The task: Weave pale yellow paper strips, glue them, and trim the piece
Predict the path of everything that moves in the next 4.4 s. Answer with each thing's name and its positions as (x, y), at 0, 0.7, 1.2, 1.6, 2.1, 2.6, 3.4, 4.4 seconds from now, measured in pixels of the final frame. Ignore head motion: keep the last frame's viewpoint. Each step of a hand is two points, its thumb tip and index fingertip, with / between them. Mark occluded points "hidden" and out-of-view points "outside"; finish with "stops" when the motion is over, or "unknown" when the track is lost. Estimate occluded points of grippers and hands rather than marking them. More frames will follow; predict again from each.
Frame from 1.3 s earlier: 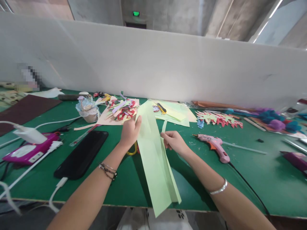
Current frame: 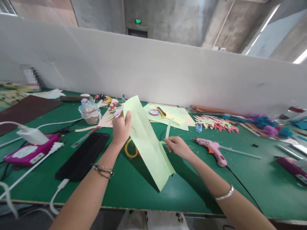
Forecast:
pale yellow-green folded paper sheet: (148, 142) (147, 139) (150, 131) (149, 124) (149, 123) (149, 123) (147, 122) (137, 118)
thin pale yellow-green paper strip: (167, 136) (174, 133) (169, 126) (176, 129) hidden hidden (160, 126) (163, 129)
left hand: (129, 111)/(132, 114) (128, 111)/(130, 114) (145, 120)/(149, 118) (149, 125)/(150, 124) (147, 122)/(150, 122) (147, 121)/(150, 123) (143, 120)/(145, 121) (134, 115)/(135, 115)
right hand: (163, 139)/(169, 149) (155, 135)/(162, 146) (161, 127)/(168, 136) (154, 128)/(159, 136) (156, 127)/(163, 135) (157, 127)/(163, 136) (157, 129)/(162, 139) (160, 126)/(159, 138)

